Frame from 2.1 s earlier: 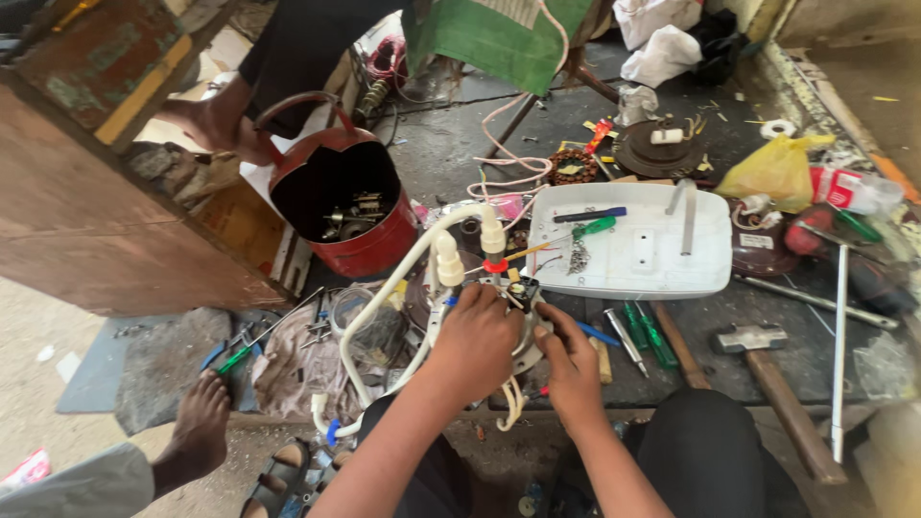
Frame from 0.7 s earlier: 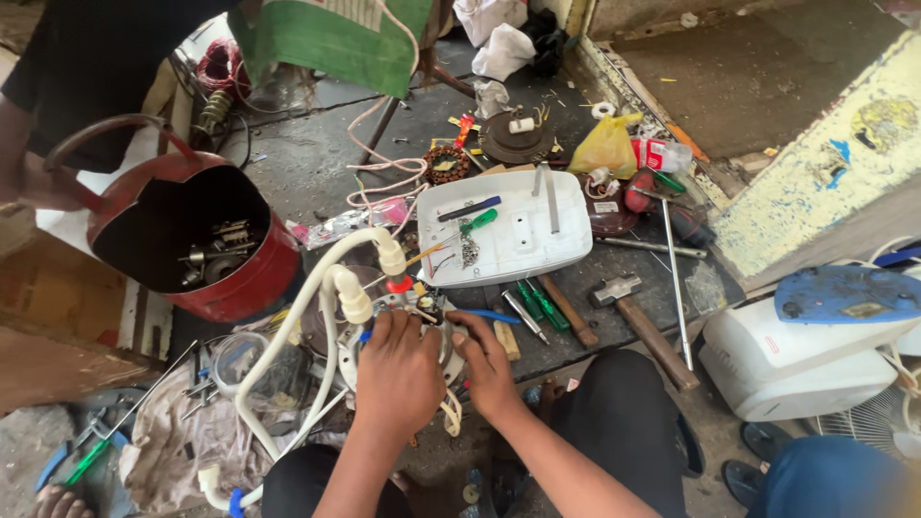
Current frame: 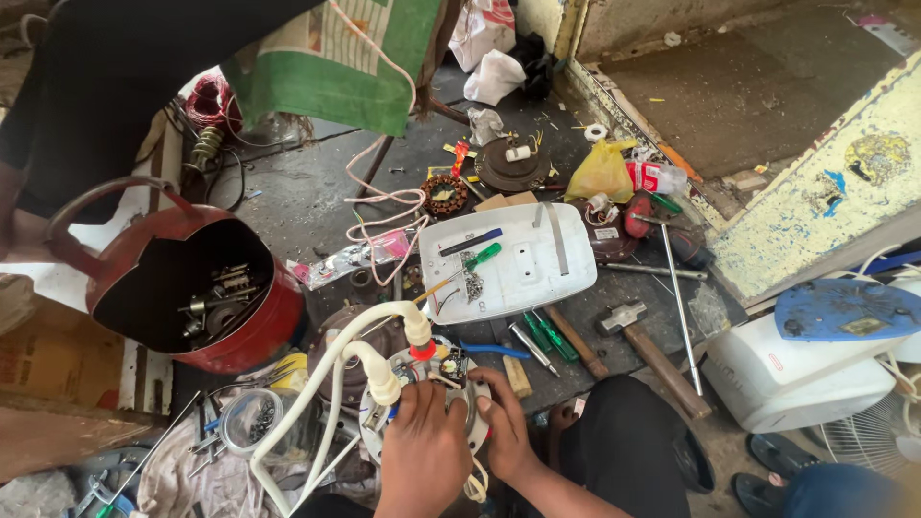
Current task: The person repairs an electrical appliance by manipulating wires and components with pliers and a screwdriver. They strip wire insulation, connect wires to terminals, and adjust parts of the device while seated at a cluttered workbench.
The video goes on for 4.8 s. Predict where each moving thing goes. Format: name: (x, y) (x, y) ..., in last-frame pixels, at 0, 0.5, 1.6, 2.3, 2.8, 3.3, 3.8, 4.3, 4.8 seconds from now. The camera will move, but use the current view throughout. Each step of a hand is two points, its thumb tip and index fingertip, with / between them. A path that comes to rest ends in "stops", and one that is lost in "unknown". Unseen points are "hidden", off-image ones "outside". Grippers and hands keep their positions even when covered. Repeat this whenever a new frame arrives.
heating element assembly with white hoses: (429, 386) (429, 387) (424, 394) (417, 409) (412, 421) (418, 419) (416, 418) (416, 408) (420, 397)
white plastic cover holding small parts: (508, 262) (508, 262) (508, 262) (508, 254) (436, 211) (419, 193) (420, 207) (413, 238) (414, 244)
small green-handled screwdriver: (481, 256) (481, 256) (481, 256) (486, 253) (371, 219) hidden hidden hidden hidden
left hand: (456, 428)/(451, 416) (456, 425)/(454, 415) (450, 436)/(445, 421) (437, 443)/(432, 436) (436, 468)/(427, 449) (441, 462)/(435, 444) (439, 462)/(432, 445) (444, 453)/(437, 429) (442, 440)/(439, 422)
right hand: (485, 401)/(472, 378) (483, 404)/(470, 378) (479, 414)/(464, 384) (572, 256)/(574, 256) (497, 186)/(505, 181) (502, 171)/(498, 185) (499, 205)/(494, 215) (474, 236)/(465, 242) (573, 353)/(592, 328)

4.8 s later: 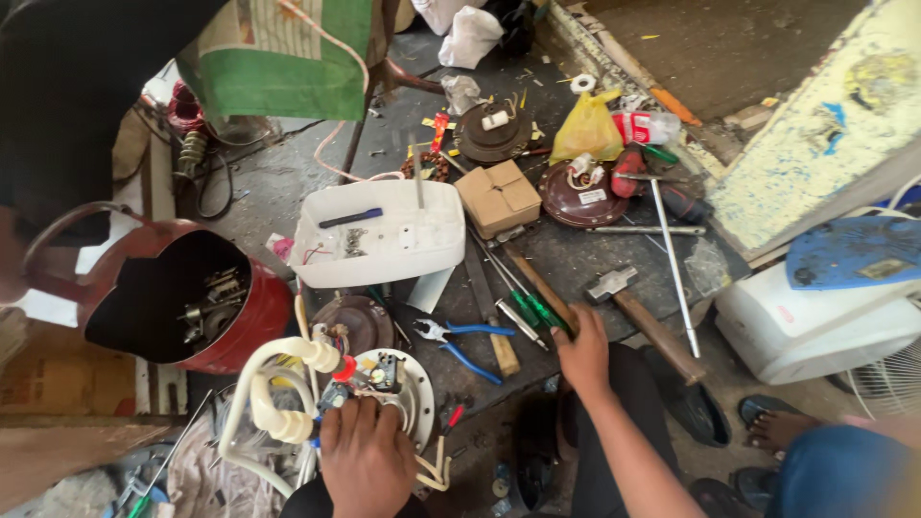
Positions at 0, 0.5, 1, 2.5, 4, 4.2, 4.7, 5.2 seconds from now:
heating element assembly with white hoses: (374, 391) (362, 380) (367, 393) (358, 362) hidden hidden hidden (404, 389)
clear plastic packet with red label: (645, 128) (645, 128) (645, 128) (645, 128) (635, 112) (625, 76) (593, 79) (593, 79)
maroon fan motor with white label: (583, 193) (583, 193) (583, 193) (583, 193) (583, 193) (583, 193) (575, 187) (583, 132)
yellow plastic bag: (587, 131) (587, 131) (587, 131) (587, 131) (587, 131) (587, 131) (587, 131) (610, 103)
left hand: (398, 431)/(393, 415) (376, 416)/(378, 411) (372, 428)/(377, 423) (361, 374)/(362, 374) unknown
right hand: (552, 326)/(570, 300) (554, 349)/(560, 309) (553, 349)/(559, 310) (621, 289)/(600, 279) (637, 135)/(644, 128) (623, 111)/(621, 101) (570, 222)/(566, 180) (582, 144)/(595, 118)

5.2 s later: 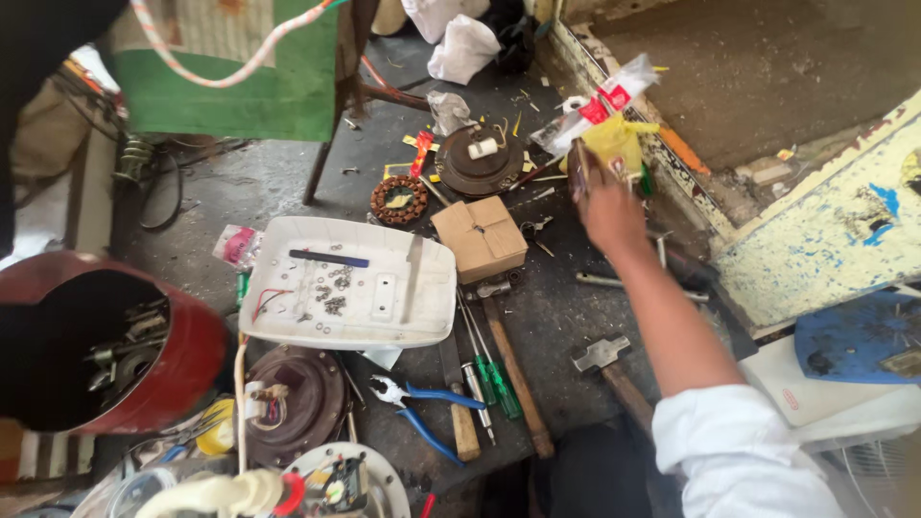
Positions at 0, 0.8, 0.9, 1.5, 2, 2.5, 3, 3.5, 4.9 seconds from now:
heating element assembly with white hoses: (338, 486) (312, 516) outside outside (320, 513) (351, 482) (339, 517) outside outside
maroon fan motor with white label: (580, 176) (546, 224) stops
yellow plastic bag: (614, 147) (600, 176) stops
left hand: outside/(360, 499) outside/(365, 506) outside/(372, 511) outside outside/(187, 502) (320, 474)/(255, 434) (319, 510)/(270, 473) outside/(246, 517) (109, 516)/(176, 450)
right hand: (578, 190)/(596, 161) (322, 488)/(311, 399) (267, 475)/(264, 411) (298, 452)/(320, 427) (325, 433)/(356, 408) (361, 403)/(390, 379) (349, 434)/(370, 400) (328, 461)/(350, 431) (290, 507)/(294, 492)

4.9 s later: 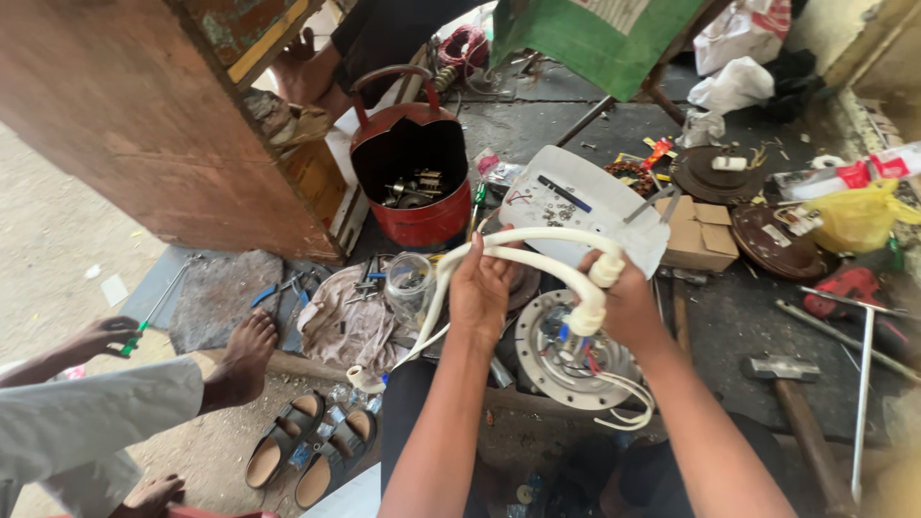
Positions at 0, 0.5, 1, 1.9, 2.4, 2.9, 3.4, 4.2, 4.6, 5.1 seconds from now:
heating element assembly with white hoses: (576, 342) (571, 347) (565, 343) (569, 339) (574, 345) (569, 345) (567, 345) (545, 342) (542, 335) (539, 331)
left hand: (474, 237)/(503, 229) (494, 194)/(440, 151) (500, 176)/(471, 157) (582, 301)/(566, 278) (588, 304)/(566, 281) (572, 315)/(563, 278) (580, 311)/(555, 283) (556, 304)/(543, 278) (540, 280)/(525, 252) (525, 274)/(502, 239)
right hand: (571, 283)/(580, 275) (558, 285)/(572, 275) (567, 272)/(581, 264) (573, 257)/(588, 259) (578, 260)/(594, 262) (577, 261)/(592, 264) (578, 261)/(594, 263) (567, 260)/(586, 258) (553, 261)/(573, 257) (536, 262)/(557, 260)

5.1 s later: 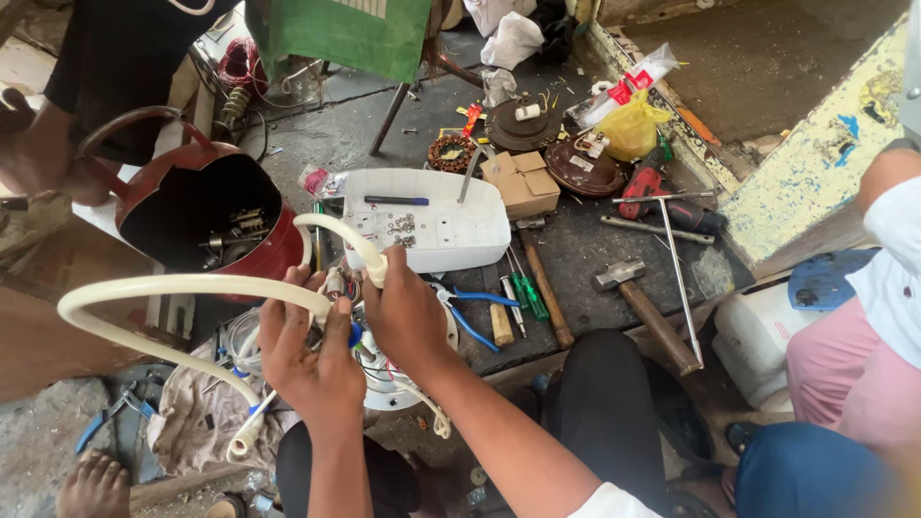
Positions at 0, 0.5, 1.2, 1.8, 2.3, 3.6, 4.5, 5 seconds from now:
heating element assembly with white hoses: (386, 345) (384, 340) (404, 330) (395, 325) (401, 322) (400, 325) (396, 293) (392, 303)
blue-handled cutting pliers: (471, 308) (471, 308) (469, 295) (467, 289) (500, 303) (351, 294) (480, 277) (481, 287)
left hand: (340, 300)/(301, 272) (365, 288)/(353, 272) (382, 309)/(391, 259) (378, 305)/(385, 260) (387, 290)/(385, 275) (391, 293)/(390, 257) (372, 245)/(365, 226) (367, 262)/(364, 240)
right hand: (363, 276)/(385, 264) (394, 295)/(400, 263) (465, 337)/(468, 313) (460, 283)/(467, 269) (510, 287)/(507, 259) (395, 305)/(349, 219) (509, 269)/(555, 218) (504, 277)/(556, 232)

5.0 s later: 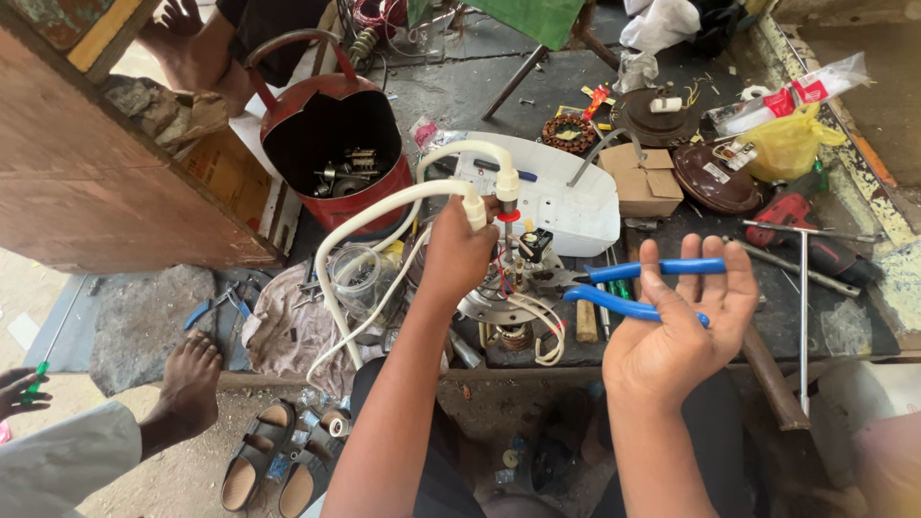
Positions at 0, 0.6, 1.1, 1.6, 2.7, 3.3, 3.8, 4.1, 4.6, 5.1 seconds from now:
heating element assembly with white hoses: (507, 276) (508, 279) (505, 273) (511, 269) (507, 274) (490, 306) (457, 280) (472, 277) (496, 277) (507, 277)
blue-handled cutting pliers: (626, 285) (609, 317) (605, 309) (595, 316) (601, 318) (624, 333) (570, 332) (548, 318) (558, 330) hidden
left hand: (493, 228)/(493, 205) (488, 238)/(490, 208) (483, 221)/(481, 199) (487, 220)/(481, 200) (486, 230)/(484, 204) (467, 280)/(474, 244) (425, 254)/(412, 236) (445, 242)/(436, 222) (484, 235)/(470, 222) (499, 234)/(488, 214)
right hand: (656, 280)/(733, 245) (657, 326)/(726, 290) (641, 302)/(712, 276) (629, 313)/(704, 293) (642, 322)/(706, 301) (685, 327)/(711, 329) (596, 336)/(620, 330) (555, 335)/(609, 321) (505, 354)/(529, 311) (503, 340)/(523, 302)

